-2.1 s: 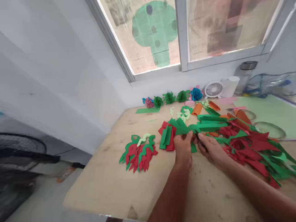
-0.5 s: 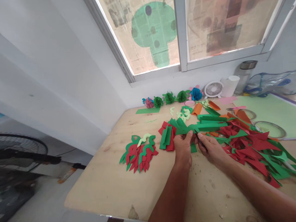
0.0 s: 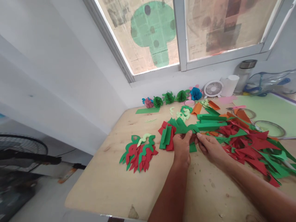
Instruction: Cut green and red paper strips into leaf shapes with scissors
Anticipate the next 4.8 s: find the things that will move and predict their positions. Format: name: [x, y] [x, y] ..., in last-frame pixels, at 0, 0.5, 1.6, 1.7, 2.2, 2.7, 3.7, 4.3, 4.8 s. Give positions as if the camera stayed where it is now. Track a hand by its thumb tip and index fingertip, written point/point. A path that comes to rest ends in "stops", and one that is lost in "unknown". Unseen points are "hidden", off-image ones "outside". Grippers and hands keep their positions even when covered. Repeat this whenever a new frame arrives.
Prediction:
small dark scissors: [198, 139] [198, 139] [198, 138] [198, 138] [197, 135] [211, 129] [201, 138] stops
green paper leaf piece: [188, 129] [187, 130] [188, 130] [188, 130] [185, 128] [195, 130] [191, 127] stops
left hand: [194, 129]/[194, 133] [194, 130]/[195, 133] [194, 130]/[194, 132] [194, 130]/[194, 132] [188, 128]/[186, 130] [196, 131]/[193, 132] [192, 130]/[189, 133] stops
right hand: [197, 133]/[197, 145] [196, 133]/[197, 145] [196, 133]/[198, 145] [196, 134]/[198, 145] [198, 132]/[197, 142] [201, 130]/[209, 137] [199, 132]/[198, 144] [198, 132]/[197, 144] [198, 132]/[198, 146]

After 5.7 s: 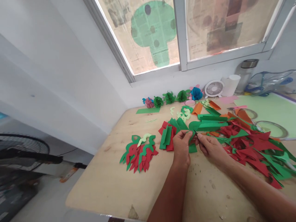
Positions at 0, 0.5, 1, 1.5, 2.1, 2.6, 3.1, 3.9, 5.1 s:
right hand: [197, 134]/[196, 146] [196, 135]/[197, 147] [196, 135]/[197, 147] [197, 134]/[197, 147] [196, 135]/[200, 148] [197, 134]/[205, 147] stops

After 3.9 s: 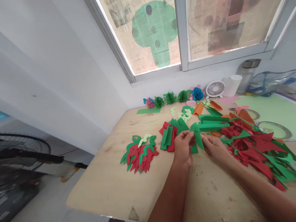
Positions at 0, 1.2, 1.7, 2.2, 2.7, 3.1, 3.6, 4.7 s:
small dark scissors: [202, 139] [203, 138] [206, 133] [212, 130] [202, 140] stops
green paper leaf piece: [197, 134] [197, 132] [197, 134] [200, 129] [192, 131] [196, 129] stops
left hand: [196, 131]/[191, 134] [196, 132]/[192, 134] [195, 131]/[191, 133] [204, 135]/[198, 139] [190, 131]/[186, 131] [194, 131]/[191, 133] stops
right hand: [197, 136]/[205, 146] [198, 136]/[206, 148] [198, 135]/[201, 139] [203, 131]/[207, 137] [200, 133]/[198, 145] stops

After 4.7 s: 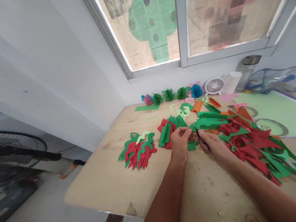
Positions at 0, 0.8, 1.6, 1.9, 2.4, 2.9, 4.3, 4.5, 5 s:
green paper leaf piece: [195, 126] [194, 127] [193, 132] [192, 131] [196, 127] [192, 123] stops

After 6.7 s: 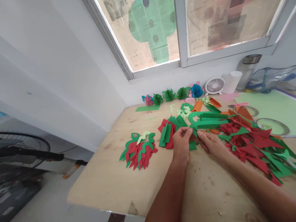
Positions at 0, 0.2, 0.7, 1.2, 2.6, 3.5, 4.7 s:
small dark scissors: [199, 138] [200, 137] [200, 137] [200, 137] [210, 131] [214, 127] [213, 126]
green paper leaf piece: [193, 126] [194, 126] [194, 126] [194, 126] [178, 126] hidden [146, 144]
folded green paper strip: [168, 133] [168, 133] [168, 133] [168, 133] hidden [171, 133] [203, 129]
left hand: [193, 128]/[190, 131] [194, 128]/[190, 131] [194, 128]/[191, 131] [194, 128]/[191, 131] [181, 125]/[180, 127] [164, 138]/[165, 138] [201, 131]/[199, 135]
right hand: [196, 131]/[205, 145] [196, 131]/[205, 145] [197, 131]/[205, 144] [197, 131]/[203, 143] [204, 132]/[206, 136] [207, 126]/[205, 130] [204, 129]/[209, 133]

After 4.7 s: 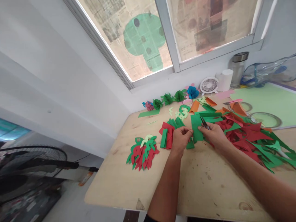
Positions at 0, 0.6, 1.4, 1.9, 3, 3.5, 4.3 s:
small dark scissors: [205, 124] [204, 126] [197, 139] stops
folded green paper strip: [197, 128] [185, 124] [175, 125] [179, 125] stops
left hand: [195, 130]/[194, 133] [190, 127]/[185, 130] [183, 125]/[183, 127] [189, 126]/[187, 126] [189, 126]/[188, 126] stops
right hand: [197, 128]/[203, 131] [194, 127]/[199, 132] [192, 129]/[191, 138] [192, 130]/[190, 138] [192, 129]/[197, 143] stops

